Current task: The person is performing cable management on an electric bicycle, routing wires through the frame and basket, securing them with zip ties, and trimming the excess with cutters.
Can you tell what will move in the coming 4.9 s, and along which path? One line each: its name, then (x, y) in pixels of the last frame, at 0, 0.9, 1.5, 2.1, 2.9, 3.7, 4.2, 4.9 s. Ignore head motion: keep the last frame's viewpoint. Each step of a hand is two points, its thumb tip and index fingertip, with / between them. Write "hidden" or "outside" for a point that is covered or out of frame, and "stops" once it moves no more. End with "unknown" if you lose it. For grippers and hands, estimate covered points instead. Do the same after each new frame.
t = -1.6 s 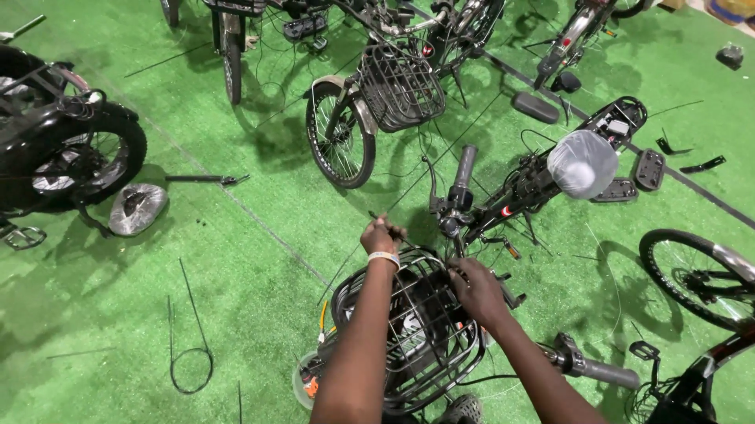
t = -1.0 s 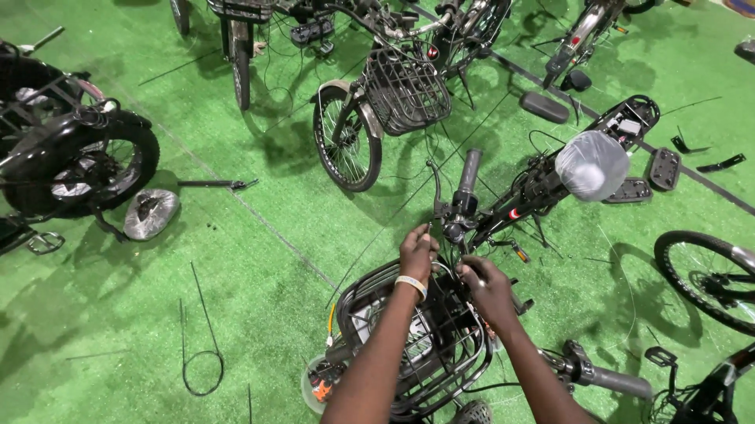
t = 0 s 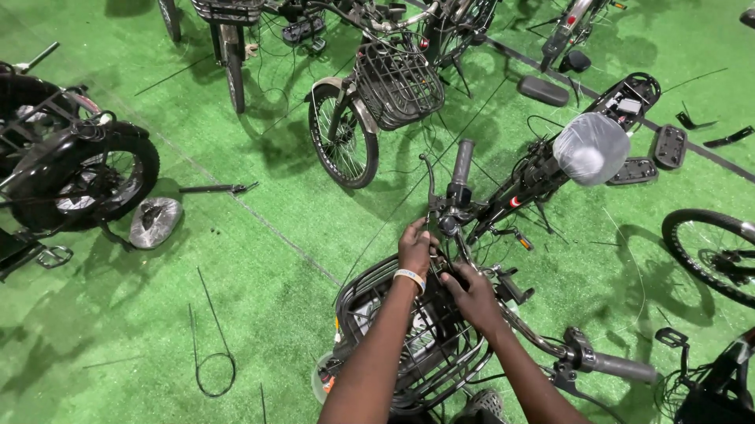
left hand: (422, 232)/(423, 219) (427, 234)/(423, 220) (438, 230)/(424, 202) (427, 230)/(436, 213) (424, 236)/(438, 215) (422, 238)/(441, 224) (434, 235)/(437, 227) (424, 221)/(425, 221)

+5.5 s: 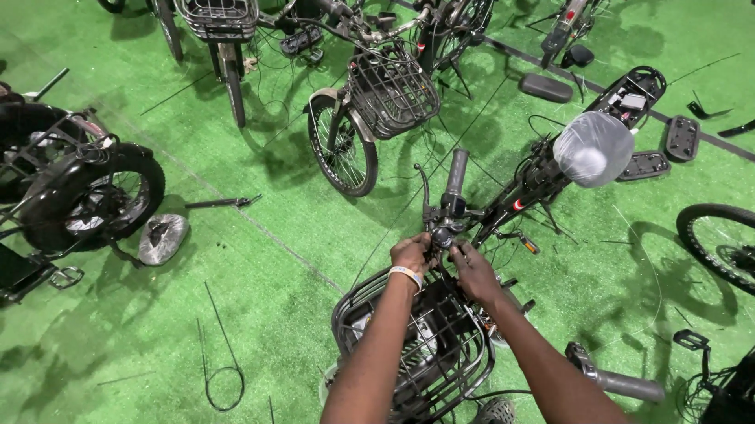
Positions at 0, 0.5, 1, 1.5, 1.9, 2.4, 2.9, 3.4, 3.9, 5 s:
black brake cable housing: (441, 264) (446, 261) (444, 267) (442, 266) (439, 262) (435, 265) (452, 312) (446, 305) (440, 268) (458, 300)
left hand: (426, 241)/(426, 235) (429, 238)/(430, 232) (434, 238)/(431, 236) (428, 237)/(428, 238) (422, 231)/(423, 231) (420, 226)/(419, 224) (425, 273)/(424, 255) (444, 314)/(419, 286) (453, 307)/(428, 280) (469, 330)/(464, 320)
right hand: (453, 248)/(457, 245) (458, 249)/(455, 245) (450, 258)/(457, 248) (448, 266)/(456, 248) (441, 274)/(450, 247) (447, 272)/(459, 251) (450, 407)/(449, 398) (496, 384)/(490, 371) (454, 284)/(458, 270) (464, 291)/(463, 268)

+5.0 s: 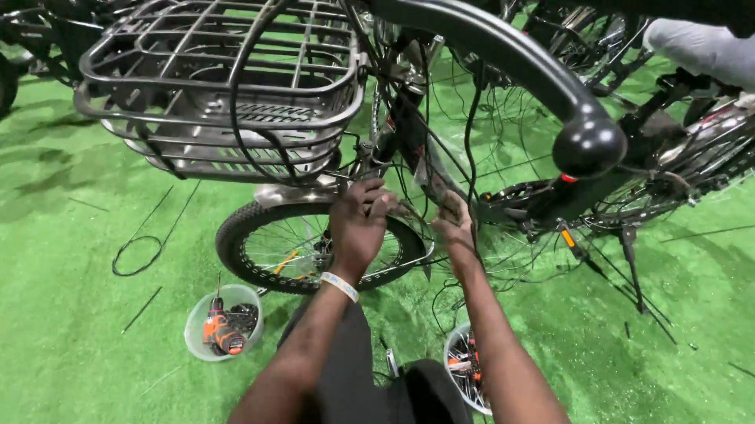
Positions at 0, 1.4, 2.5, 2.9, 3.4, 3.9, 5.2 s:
black brake cable housing: (407, 194) (400, 126) (384, 240) (382, 181) (392, 158) (400, 140) (407, 152)
left hand: (386, 203)/(385, 184) (342, 163)/(362, 187) (366, 246)/(369, 238) (362, 200)/(370, 191) (390, 131)/(390, 120) (388, 138)/(379, 116) (394, 109)/(379, 121)
right hand: (433, 220)/(449, 195) (410, 129)/(419, 135) (387, 293)/(379, 294) (354, 294)/(353, 285) (361, 244)/(356, 242) (397, 217)/(384, 224) (394, 201)/(395, 189)

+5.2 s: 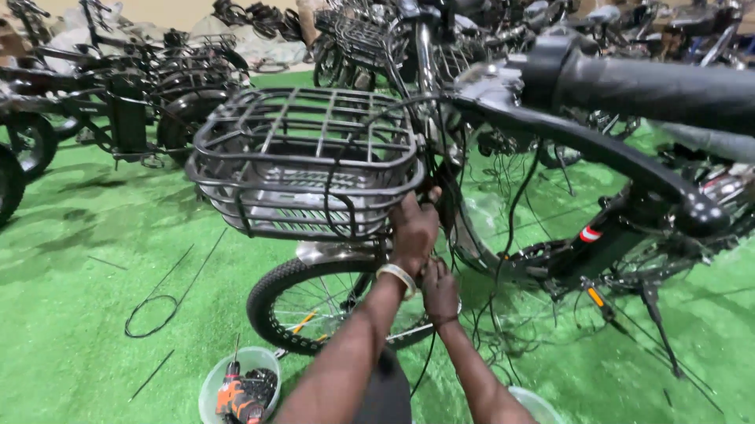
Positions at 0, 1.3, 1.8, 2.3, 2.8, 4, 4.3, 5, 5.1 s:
black brake cable housing: (442, 230) (416, 265) (429, 273) (422, 253) (420, 255) (426, 272) (427, 273) (464, 344) (463, 354)
left hand: (436, 193)/(421, 203) (432, 204)/(422, 215) (442, 262)/(451, 239) (402, 311)/(408, 294) (400, 319)/(400, 318) (412, 319)/(411, 325) (413, 320)/(412, 324) (407, 375)/(409, 372) (402, 386)/(407, 378)
right hand: (425, 275)/(425, 262) (389, 351)/(390, 331) (387, 356)/(379, 353) (391, 350)/(388, 348) (397, 345)/(397, 337) (401, 355)/(398, 354) (402, 352)/(399, 351) (421, 367)/(417, 366) (411, 376)/(410, 375)

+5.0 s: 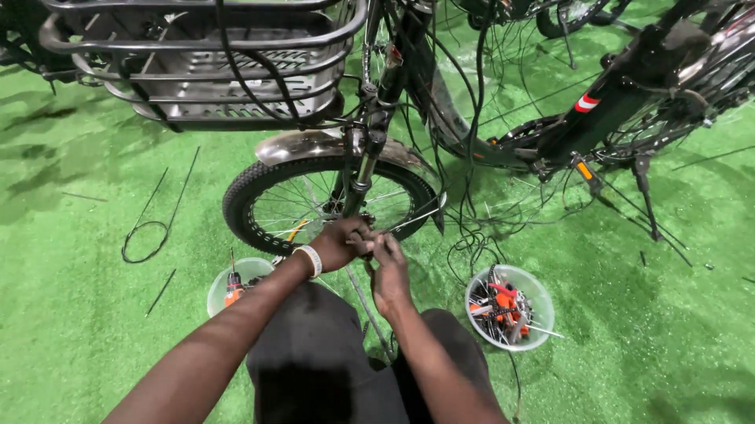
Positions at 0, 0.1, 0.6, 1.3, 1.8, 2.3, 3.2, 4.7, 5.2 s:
black brake cable housing: (419, 206) (419, 216) (395, 212) (321, 204) (291, 203) (297, 198) (327, 191) (339, 223) (336, 227)
yellow-handled cable cutters: (293, 236) (293, 236) (293, 236) (293, 236) (293, 236) (281, 273) (334, 285) (329, 316) (329, 311)
left hand: (365, 243)/(368, 239) (362, 252)/(366, 245) (323, 265)/(318, 271) (270, 237)/(270, 238) (274, 221)/(277, 225) (271, 221)/(270, 224) (272, 233)/(267, 238) (254, 286)/(253, 288) (250, 293)/(257, 291)
right hand: (376, 233)/(373, 233) (367, 241)/(366, 241) (327, 265)/(327, 256) (274, 308)/(274, 303) (270, 300)/(270, 297) (307, 319)/(307, 318) (293, 301)/(297, 271) (306, 365)/(280, 321) (302, 354)/(280, 323)

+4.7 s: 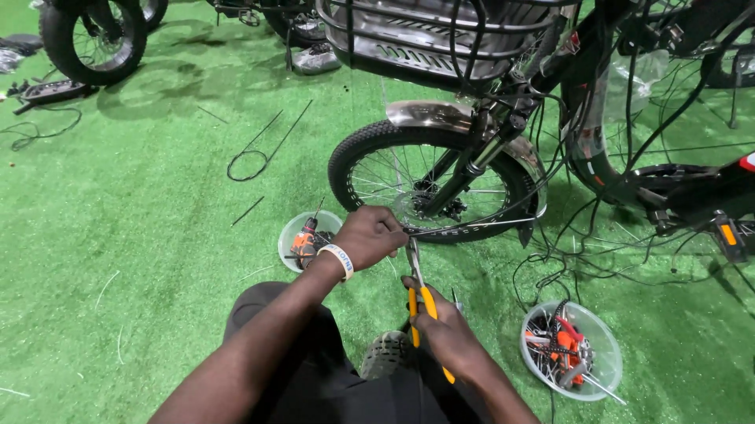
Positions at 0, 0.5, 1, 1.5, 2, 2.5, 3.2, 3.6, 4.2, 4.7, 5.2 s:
black brake cable housing: (495, 216) (490, 218) (497, 216) (507, 214) (502, 209) (495, 216) (515, 234) (519, 235) (542, 228) (548, 236) (552, 230)
yellow-handled cable cutters: (422, 297) (418, 286) (423, 283) (434, 276) (435, 266) (416, 268) (442, 296) (420, 270) (444, 284) (456, 285) (472, 290)
left hand: (402, 240)/(397, 242) (395, 245)/(398, 246) (405, 242)/(404, 244) (406, 238)/(408, 241) (447, 270)/(426, 267) (429, 279)/(427, 278) (436, 272)/(438, 254) (400, 241)/(404, 235) (413, 245)/(416, 245) (418, 255)/(428, 261) (420, 257)/(433, 248)
right hand: (420, 325)/(403, 280) (415, 314)/(400, 281) (406, 293)/(408, 292) (425, 292)/(426, 307) (428, 295)/(424, 294) (414, 292)/(412, 292) (430, 304)/(433, 288) (425, 307)/(430, 273) (432, 306)/(433, 270) (437, 306)/(436, 270) (448, 300)/(457, 258)

